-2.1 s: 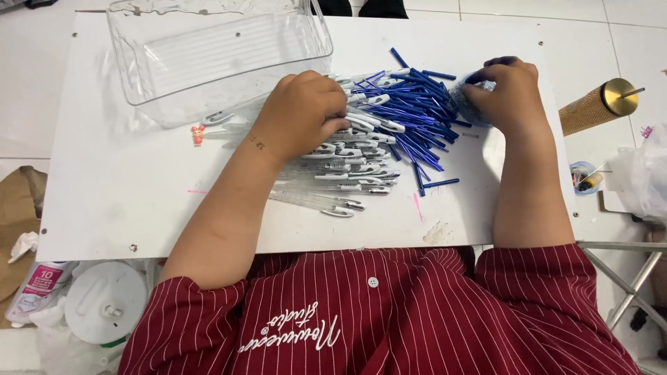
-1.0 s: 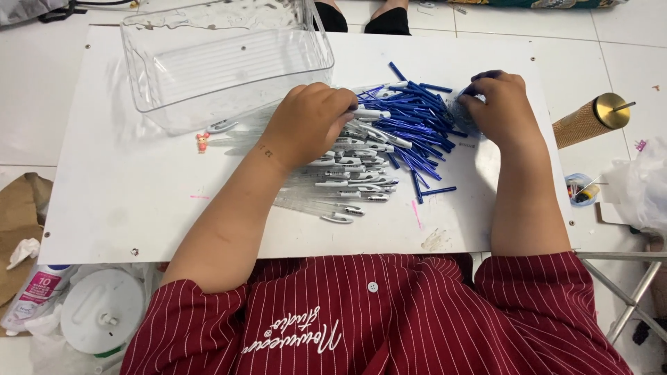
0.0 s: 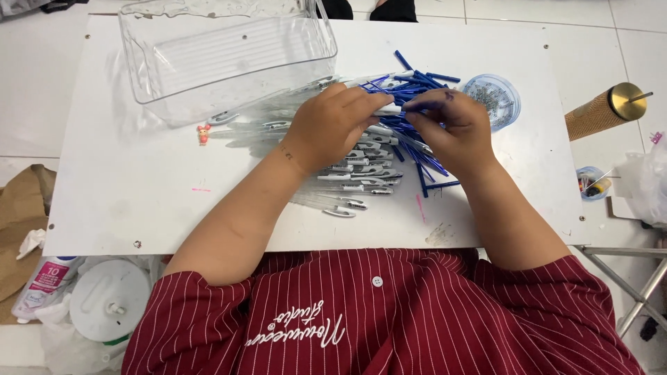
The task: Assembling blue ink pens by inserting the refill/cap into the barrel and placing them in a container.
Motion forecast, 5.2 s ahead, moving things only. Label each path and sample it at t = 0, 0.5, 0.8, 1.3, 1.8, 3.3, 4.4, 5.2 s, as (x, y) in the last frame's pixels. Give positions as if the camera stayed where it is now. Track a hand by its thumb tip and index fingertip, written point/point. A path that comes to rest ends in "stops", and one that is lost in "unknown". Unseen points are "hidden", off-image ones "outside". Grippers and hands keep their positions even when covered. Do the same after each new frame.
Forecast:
clear pen barrel with white clip: (386, 109) (385, 109) (386, 108) (387, 113) (365, 88) (369, 90) (373, 94) (375, 103)
left hand: (375, 114)/(389, 98) (373, 111)/(387, 95) (372, 112)/(389, 96) (376, 116)/(389, 99) (360, 96)/(366, 73) (361, 96)/(367, 84) (362, 104)/(371, 84) (362, 108)/(375, 89)
right hand: (410, 115)/(408, 104) (407, 114)/(405, 105) (408, 112)/(407, 103) (396, 120)/(400, 93) (416, 114)/(415, 104) (420, 120)/(417, 111) (431, 99)/(428, 96) (433, 98)/(426, 95)

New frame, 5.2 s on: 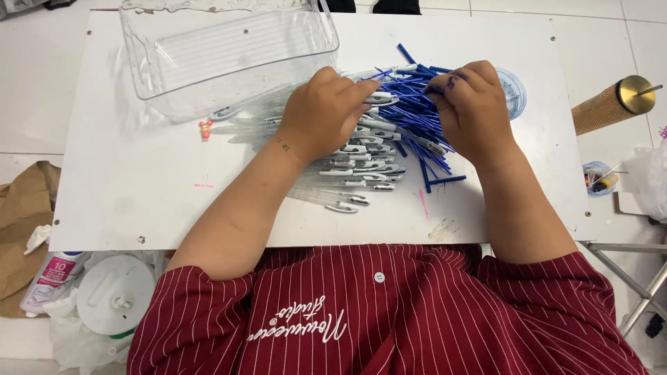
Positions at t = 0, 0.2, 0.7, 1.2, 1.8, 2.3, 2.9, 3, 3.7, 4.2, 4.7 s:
clear pen barrel with white clip: (377, 97) (386, 105) (364, 68) (365, 77) (382, 94) (383, 100) (394, 112) (394, 113) (403, 113) (284, 25) hidden
left hand: (364, 102)/(378, 83) (370, 112)/(384, 94) (360, 82)/(362, 59) (361, 86)/(365, 56) (372, 103)/(372, 84) (371, 109)/(371, 92) (373, 116)/(382, 105) (373, 116)/(382, 105) (382, 117)/(393, 105) (274, 40)/(273, 27) (326, 65)/(313, 28)
right hand: (436, 92)/(429, 89) (417, 104)/(414, 102) (424, 99)/(425, 90) (428, 96)/(428, 87) (438, 86)/(442, 81) (428, 98)/(427, 95) (414, 104)/(416, 116) (416, 105)/(417, 119) (428, 93)/(422, 138) (470, 58)/(459, 70) (446, 73)/(448, 73)

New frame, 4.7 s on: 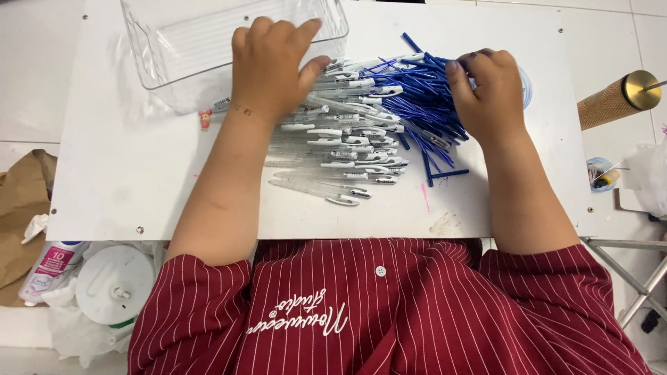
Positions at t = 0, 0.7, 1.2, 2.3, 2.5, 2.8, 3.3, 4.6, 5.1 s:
clear pen barrel with white clip: hidden hidden (350, 66) (388, 100) (387, 96) (389, 99) (385, 88) (376, 76) (376, 78)
thin blue ink refill: hidden hidden hidden hidden hidden hidden hidden (467, 60) (411, 72)
left hand: (329, 57)/(316, 19) (333, 81)/(325, 73) (343, 71)/(339, 61) (376, 103)/(378, 96) (376, 98)/(378, 91) (376, 102)/(379, 94) (375, 90)/(375, 84) (366, 82)/(365, 76) (367, 87)/(366, 78)
right hand: (452, 66)/(454, 67) (495, 83)/(496, 75) (499, 83)/(500, 72) (417, 102)/(415, 91) (418, 102)/(416, 92) (416, 103)/(416, 93) (430, 96)/(417, 73) (516, 52)/(516, 49) (447, 79)/(443, 55)

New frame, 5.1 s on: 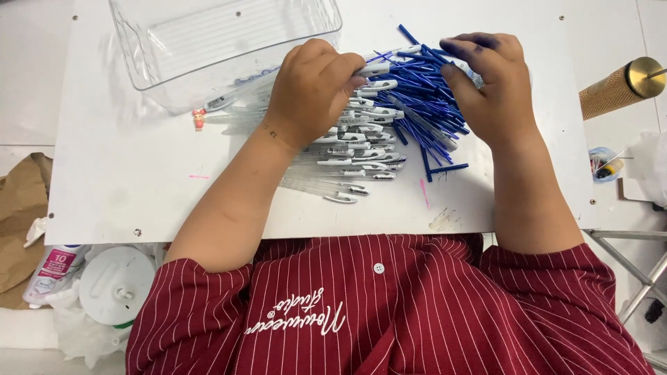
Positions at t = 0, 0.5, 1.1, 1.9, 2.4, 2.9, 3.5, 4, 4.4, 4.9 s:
clear pen barrel with white clip: (373, 69) (374, 68) (372, 66) (382, 81) (384, 88) (397, 91) (408, 95) (280, 9) hidden hidden
short blue pen tube: hidden hidden (449, 49) (418, 75) (414, 85) hidden hidden hidden hidden hidden
left hand: (364, 78)/(363, 68) (363, 78)/(361, 69) (362, 74)/(358, 66) (374, 86)/(372, 78) (375, 96)/(371, 86) (368, 105)/(389, 83) (371, 107)/(399, 86) (263, 32)/(274, 0) (293, 34)/(292, 24) (334, 77)/(326, 77)
right hand: (446, 69)/(441, 44) (451, 79)/(447, 71) (476, 45)/(476, 37) (439, 70)/(442, 67) (430, 83)/(430, 80) (423, 84)/(422, 90) (432, 75)/(431, 108) (483, 38)/(460, 51) (477, 38)/(462, 64) (503, 66)/(512, 61)

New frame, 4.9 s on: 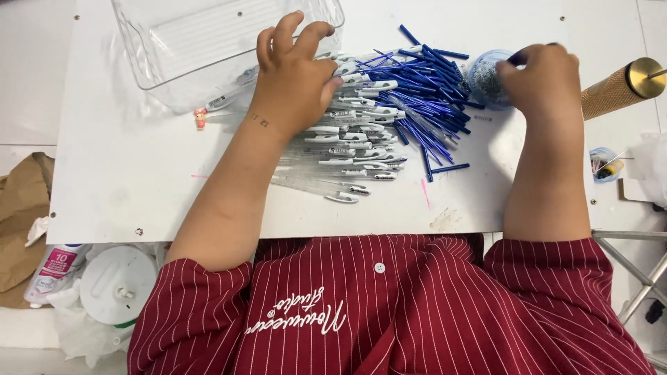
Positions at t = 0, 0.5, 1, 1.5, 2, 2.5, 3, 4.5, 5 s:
clear pen barrel with white clip: hidden hidden hidden (350, 54) (351, 50) (353, 50) (350, 43) (390, 107) (363, 59)
left hand: (336, 77)/(328, 77) (332, 76)/(329, 67) (332, 76)/(327, 76) (341, 56)/(339, 53) (340, 60)/(342, 54) (339, 60)/(345, 55) (340, 58)/(349, 25) (387, 111)/(399, 91) (365, 66)/(365, 49)
right hand: (506, 66)/(515, 61) (504, 71)/(510, 62) (507, 76)/(506, 57) (501, 59)/(504, 49) (493, 65)/(506, 60) (501, 83)/(508, 61) (511, 63)/(500, 55) (402, 110)/(401, 98) (417, 102)/(417, 83)

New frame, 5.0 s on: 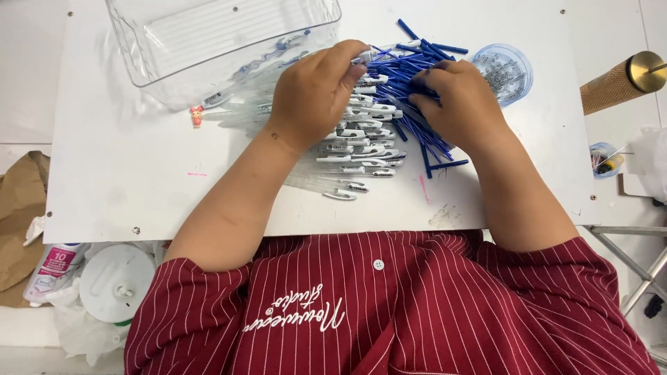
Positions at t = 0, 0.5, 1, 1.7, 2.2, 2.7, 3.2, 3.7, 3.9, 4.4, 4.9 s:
clear pen barrel with white clip: (363, 56) (364, 60) (364, 62) (367, 68) (368, 70) (379, 80) (375, 92) (380, 92) (353, 55) stops
thin blue ink refill: hidden hidden hidden hidden hidden (407, 76) (402, 85) (402, 87) (390, 36) (376, 54) (378, 53)
left hand: (365, 63)/(364, 46) (364, 67)/(364, 50) (365, 69)/(365, 51) (368, 77)/(369, 57) (367, 77)/(368, 58) (372, 84)/(390, 65) (376, 92)/(385, 81) (382, 98)/(382, 83) (356, 58)/(361, 43) (351, 64)/(361, 45) (355, 66)/(364, 50)
right hand: (417, 99)/(417, 80) (425, 104)/(432, 71) (434, 89)/(430, 58) (427, 106)/(429, 92) (433, 98)/(434, 87) (429, 82)/(423, 74) (427, 84)/(420, 81) (405, 111)/(411, 66) (481, 43)/(488, 18) (422, 85)/(418, 64) (433, 74)/(430, 66)

